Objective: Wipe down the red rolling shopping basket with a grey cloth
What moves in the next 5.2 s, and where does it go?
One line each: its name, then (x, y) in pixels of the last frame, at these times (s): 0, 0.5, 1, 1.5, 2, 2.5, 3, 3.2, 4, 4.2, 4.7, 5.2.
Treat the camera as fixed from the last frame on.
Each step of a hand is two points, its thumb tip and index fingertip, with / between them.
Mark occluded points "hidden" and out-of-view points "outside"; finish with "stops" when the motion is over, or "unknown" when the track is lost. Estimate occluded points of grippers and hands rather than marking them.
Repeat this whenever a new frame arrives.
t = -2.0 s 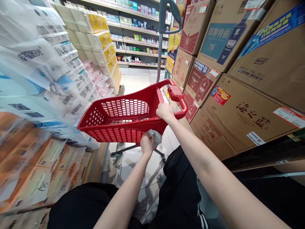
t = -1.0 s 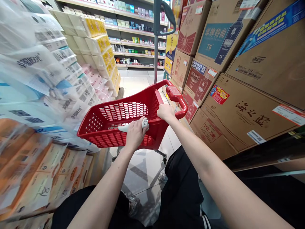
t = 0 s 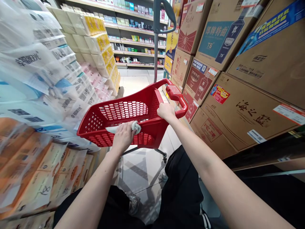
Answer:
red rolling shopping basket: (132, 118) (133, 119) (131, 118) (130, 117) (128, 120) (132, 118) (140, 117) (142, 116) (142, 117) stops
grey cloth: (126, 128) (135, 126) (111, 131) (118, 130) (121, 132) (113, 134) (124, 132) (115, 135) (127, 131) (127, 132) (137, 130) (130, 135)
left hand: (136, 130)/(134, 122) (147, 129)/(146, 119) (128, 132)/(125, 124) (134, 131)/(131, 123) (134, 132)/(133, 125) (125, 134)/(124, 127) (134, 132)/(133, 126) (125, 137)/(124, 129) (132, 126)/(130, 129) (133, 125)/(131, 131) (142, 122)/(138, 132) (137, 137)/(137, 128)
right hand: (160, 109)/(161, 108) (160, 108)/(161, 108) (159, 108)/(160, 107) (159, 106)/(159, 105) (159, 104)/(160, 104) (162, 102)/(163, 103) (148, 117)/(156, 119) (151, 116)/(158, 118) (153, 117)/(158, 118) (153, 117)/(158, 119) (155, 118)/(160, 119) (156, 118)/(161, 120)

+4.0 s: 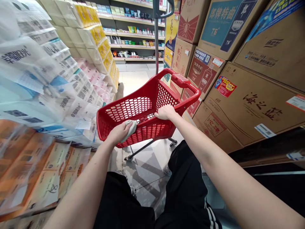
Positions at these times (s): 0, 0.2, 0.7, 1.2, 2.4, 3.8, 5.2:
grey cloth: (129, 128) (129, 130) (138, 128) (132, 133) (133, 129) (115, 134) (115, 135)
left hand: (133, 124)/(132, 126) (134, 122)/(132, 129) (144, 119)/(140, 129) (139, 134)/(139, 126) (141, 129)/(140, 124) (127, 134)/(125, 128) (127, 132)/(125, 128)

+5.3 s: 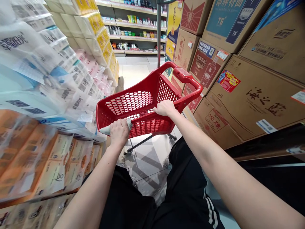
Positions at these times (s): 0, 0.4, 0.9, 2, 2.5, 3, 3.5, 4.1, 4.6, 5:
red rolling shopping basket: (144, 107) (144, 107) (143, 108) (144, 107) (143, 106) (143, 108) (143, 109) (145, 108) (148, 108) (151, 107)
grey cloth: (116, 127) (116, 127) (113, 129) (137, 123) (132, 124) (115, 133) (124, 127) (112, 132) (126, 134) (137, 135)
left hand: (128, 125)/(127, 121) (140, 127)/(132, 114) (120, 129)/(120, 123) (139, 121)/(141, 114) (139, 122)/(136, 121) (118, 132)/(117, 131) (128, 127)/(128, 124) (116, 134)/(116, 129) (129, 132)/(125, 133) (137, 125)/(136, 130)
right hand: (154, 107)/(160, 109) (154, 107)/(159, 110) (153, 107)/(158, 110) (156, 107)/(161, 109) (156, 107)/(160, 109) (154, 108)/(161, 110) (154, 108)/(160, 110) (158, 107)/(163, 108) (163, 100)/(167, 104) (156, 107)/(162, 110)

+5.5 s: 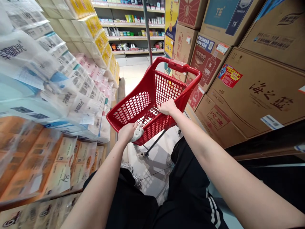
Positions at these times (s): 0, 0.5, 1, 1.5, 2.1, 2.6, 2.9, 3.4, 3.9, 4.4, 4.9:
red rolling shopping basket: (149, 107) (149, 108) (148, 110) (145, 109) (142, 110) (143, 109) (145, 109) stops
grey cloth: (136, 137) (135, 139) (138, 140) (137, 130) (138, 132) (128, 122) (138, 115) (150, 118) (163, 108) stops
right hand: (157, 106)/(163, 109) (160, 106)/(164, 110) (159, 107)/(164, 111) (155, 107)/(160, 111) (150, 109)/(157, 113) (136, 120)/(132, 117) (147, 113)/(145, 111) (148, 122)/(149, 117) (162, 110)/(163, 107) (161, 110)/(160, 106) (163, 109)/(160, 105)

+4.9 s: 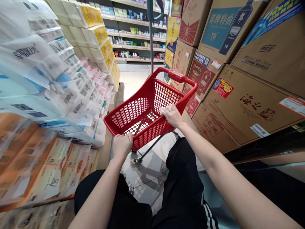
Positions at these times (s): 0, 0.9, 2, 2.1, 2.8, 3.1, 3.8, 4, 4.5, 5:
red rolling shopping basket: (148, 111) (152, 108) (144, 107) stops
grey cloth: (165, 111) (168, 106) (167, 107) (172, 103) (175, 102) (162, 116) (170, 114) (171, 116) (156, 123) (152, 126)
left hand: (131, 134)/(129, 141) (138, 131)/(135, 139) (139, 129)/(138, 128) (139, 129)/(139, 127) (138, 130)/(138, 129) (139, 132)/(138, 130) (138, 132)/(139, 128) (139, 132)/(139, 129) (140, 132)/(140, 128) (138, 125)/(139, 128)
right hand: (164, 114)/(160, 110) (165, 108)/(163, 106) (168, 108)/(166, 105) (172, 105)/(169, 102) (176, 105)/(173, 100) (161, 118)/(160, 113) (169, 116)/(168, 113) (170, 116)/(170, 113) (156, 125)/(153, 122) (153, 129)/(149, 126)

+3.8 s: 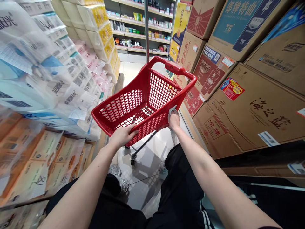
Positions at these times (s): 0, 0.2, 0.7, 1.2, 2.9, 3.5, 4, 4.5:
grey cloth: (172, 113) (173, 115) (157, 122) (153, 125) (159, 112) (158, 117) (156, 119) (153, 118)
left hand: (137, 131)/(138, 127) (138, 132)/(138, 128) (139, 132)/(139, 127) (137, 123)/(138, 126) unknown
right hand: (171, 115)/(170, 112) (173, 116)/(172, 112) (157, 124)/(154, 121) (153, 128)/(149, 125) (153, 113)/(155, 112) (145, 117)/(148, 121) (143, 122)/(146, 122) (147, 116)/(150, 119)

